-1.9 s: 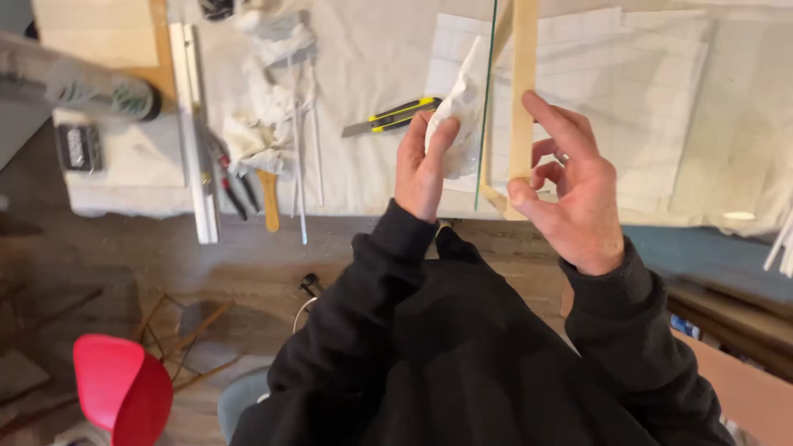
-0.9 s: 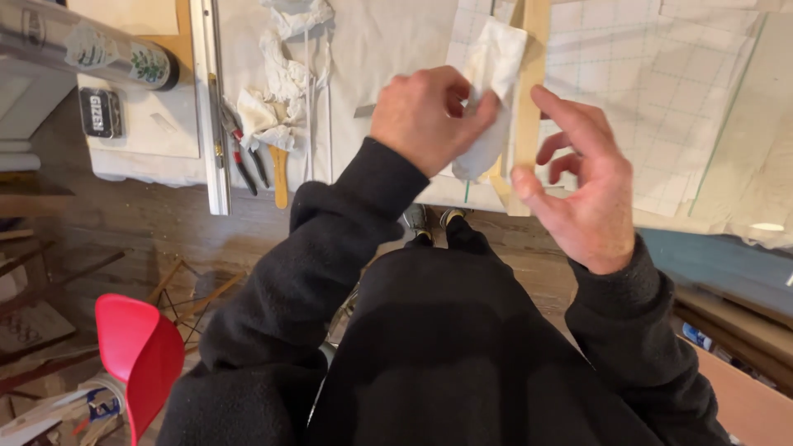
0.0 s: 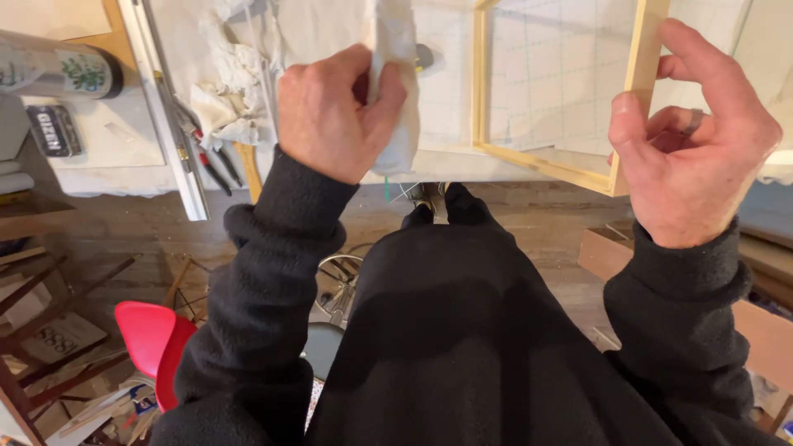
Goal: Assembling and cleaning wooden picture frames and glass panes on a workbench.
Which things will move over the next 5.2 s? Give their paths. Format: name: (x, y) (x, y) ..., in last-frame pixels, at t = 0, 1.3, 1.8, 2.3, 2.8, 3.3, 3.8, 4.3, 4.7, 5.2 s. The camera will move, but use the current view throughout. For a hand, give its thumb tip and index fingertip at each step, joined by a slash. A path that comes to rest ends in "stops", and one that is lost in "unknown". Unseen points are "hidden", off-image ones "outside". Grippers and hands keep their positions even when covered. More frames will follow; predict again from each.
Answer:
light wooden picture frame: (558, 68) (563, 65) (588, 42) outside outside (631, 51) (599, 58) (586, 59) (582, 62) (574, 58)
clear glass pane: (378, 74) (354, 72) (322, 68) (243, 85) (236, 93) (300, 68) (326, 64) (337, 63) (363, 62) (416, 59)
white paper towel: (396, 87) (372, 88) (342, 92) (267, 101) (261, 91) (314, 76) (339, 82) (356, 80) (378, 73) (426, 66)
left hand: (388, 67)/(365, 105) (364, 68)/(349, 98) (339, 75)/(307, 110) (258, 89)/(258, 124) (253, 87)/(236, 132) (307, 56)/(291, 105) (339, 66)/(306, 109) (352, 63)/(318, 105) (372, 54)/(340, 95) (423, 51)/(399, 93)
right hand: (625, 96)/(666, 39) (632, 111)/(661, 50) outside outside outside (773, 149)/(698, 78) (716, 163)/(659, 96) (689, 172)/(632, 110) (676, 173)/(624, 110) (645, 163)/(620, 100)

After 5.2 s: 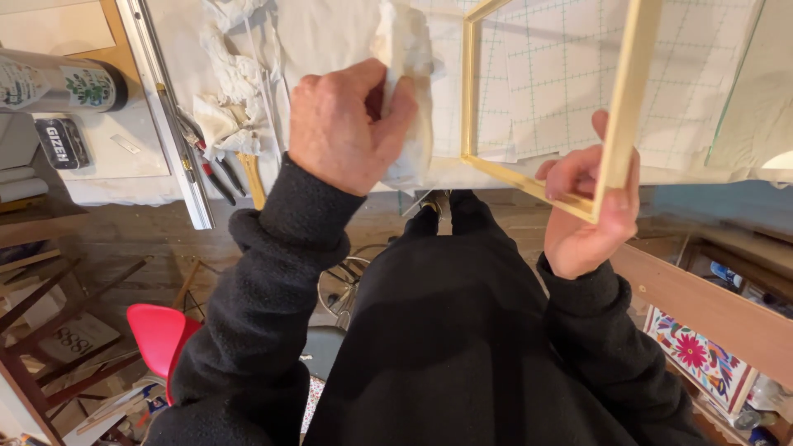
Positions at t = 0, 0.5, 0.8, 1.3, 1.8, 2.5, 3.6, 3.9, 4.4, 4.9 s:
light wooden picture frame: (551, 81) (535, 65) (577, 77) (572, 96) (585, 81) (546, 82) (526, 71) stops
clear glass pane: (396, 87) (492, 71) (571, 77) (572, 96) (585, 81) (546, 82) (526, 71) stops
white paper towel: (406, 93) (495, 116) (380, 160) (411, 143) (443, 141) (413, 144) (440, 185) (529, 190) (638, 142) (628, 162)
left hand: (403, 79)/(381, 119) (496, 100)/(445, 135) (386, 152)/(372, 133) (412, 103)/(423, 116) (452, 112)/(441, 84) (423, 115)/(419, 88) (423, 188)/(433, 159) (521, 178)/(518, 182) (435, 168)/(412, 110) (432, 154)/(415, 101)
right hand: (622, 184)/(600, 119) (580, 172)/(601, 93) (705, 156)/(708, 94) (709, 111)/(695, 96) (722, 107)/(707, 92) (669, 93)/(662, 87) (560, 185)/(559, 163) (542, 189)/(555, 163) (645, 134)/(659, 123) (638, 153)/(645, 137)

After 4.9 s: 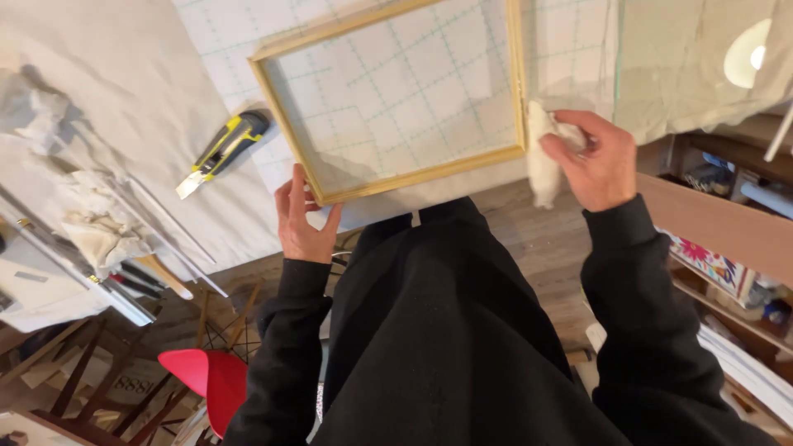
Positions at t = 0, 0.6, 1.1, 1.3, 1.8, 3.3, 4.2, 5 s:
white paper towel: (545, 151) (524, 159) (525, 163) (533, 170) (530, 162) (503, 73) (516, 132) (523, 148)
left hand: (339, 203)/(293, 161) (343, 201)/(295, 160) (335, 203)/(289, 162) (333, 203)/(287, 164) (338, 203)/(293, 162) (357, 196)/(292, 163) (353, 186)/(282, 155) (332, 188)/(293, 152)
right hand: (553, 138)/(556, 116) (528, 161)/(523, 139) (529, 159)/(526, 135) (525, 151)/(535, 140) (529, 150)/(535, 137) (512, 100)/(505, 76) (522, 139)/(521, 118) (536, 134)/(536, 121)

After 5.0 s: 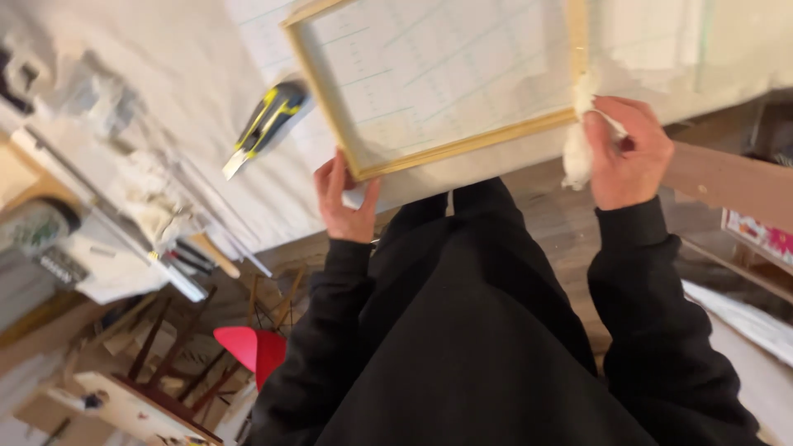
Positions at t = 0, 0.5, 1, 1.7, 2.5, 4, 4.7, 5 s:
light wooden picture frame: (440, 68) (440, 68) (440, 68) (440, 68) (440, 68) (445, 43) (447, 57) (445, 73)
clear glass pane: (440, 68) (440, 68) (440, 68) (440, 68) (440, 68) (445, 43) (447, 57) (445, 73)
white paper towel: (579, 136) (580, 139) (580, 139) (596, 124) (582, 111) (592, 125) (590, 141) (595, 147)
left hand: (374, 181)/(335, 146) (372, 187)/(335, 153) (375, 185)/(328, 148) (378, 182)/(333, 143) (376, 182)/(337, 143) (363, 180)/(330, 147) (334, 178)/(333, 159) (339, 188)/(332, 164)
right hand: (594, 120)/(596, 106) (599, 117)/(601, 105) (588, 116)/(596, 102) (608, 113)/(617, 97) (598, 100)/(602, 86) (617, 116)/(614, 91) (608, 128)/(611, 104) (613, 136)/(621, 112)

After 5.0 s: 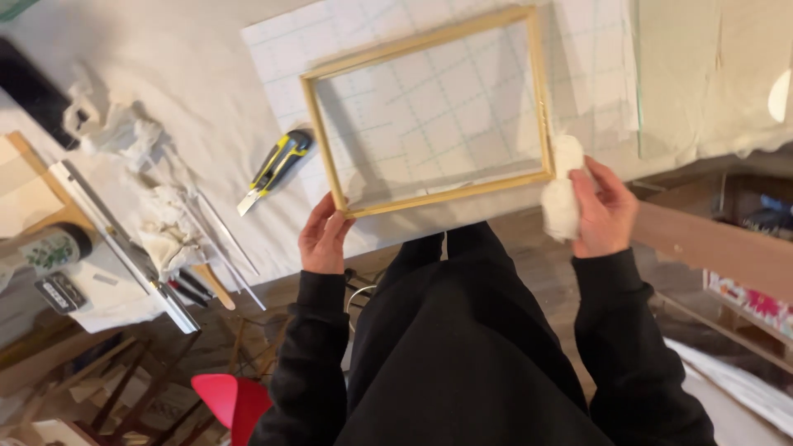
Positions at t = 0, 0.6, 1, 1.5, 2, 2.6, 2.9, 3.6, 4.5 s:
light wooden picture frame: (434, 118) (434, 120) (602, 114) (633, 128) (625, 129) (640, 113) (638, 119) (670, 145) (464, 166)
clear glass pane: (434, 118) (442, 115) (606, 111) (636, 126) (629, 128) (644, 110) (645, 117) (673, 148) (487, 126)
white paper towel: (563, 186) (582, 150) (653, 137) (735, 140) (720, 117) (710, 132) (736, 120) outside (577, 142)
left hand: (335, 214)/(330, 193) (365, 254)/(343, 206) (617, 311)/(604, 229) (670, 290)/(674, 216) (662, 295)/(685, 230) (623, 276)/(654, 209) (621, 273)/(646, 198) (678, 306)/(708, 229) (527, 283)/(520, 218)
right hand: (576, 176)/(582, 157) (609, 166)/(606, 115) (702, 143)/(696, 96) (751, 158)/(737, 114) (732, 155)/(717, 110) (723, 146)/(725, 112) (733, 150)/(741, 130) (752, 194)/(753, 182) (571, 172)/(564, 161)

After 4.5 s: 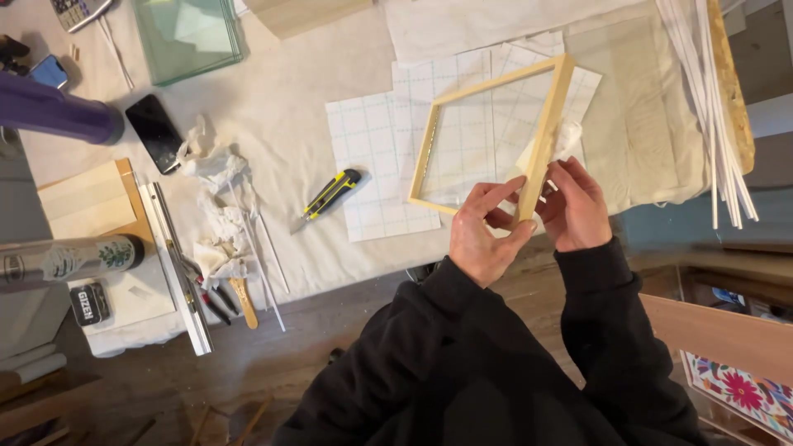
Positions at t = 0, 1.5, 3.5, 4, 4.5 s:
light wooden picture frame: (489, 142) (474, 125) (490, 71) stops
light wooden picture frame: hidden hidden hidden (335, 208) (371, 224)
clear glass pane: (498, 145) (516, 144) hidden hidden hidden
white paper towel: (558, 146) (579, 192) hidden hidden hidden
left hand: (532, 225)/(525, 176) (479, 214)/(475, 164) outside (314, 259)/(309, 234) (359, 260)/(357, 236)
right hand: (555, 166)/(550, 160) (588, 173)/(593, 160) unknown

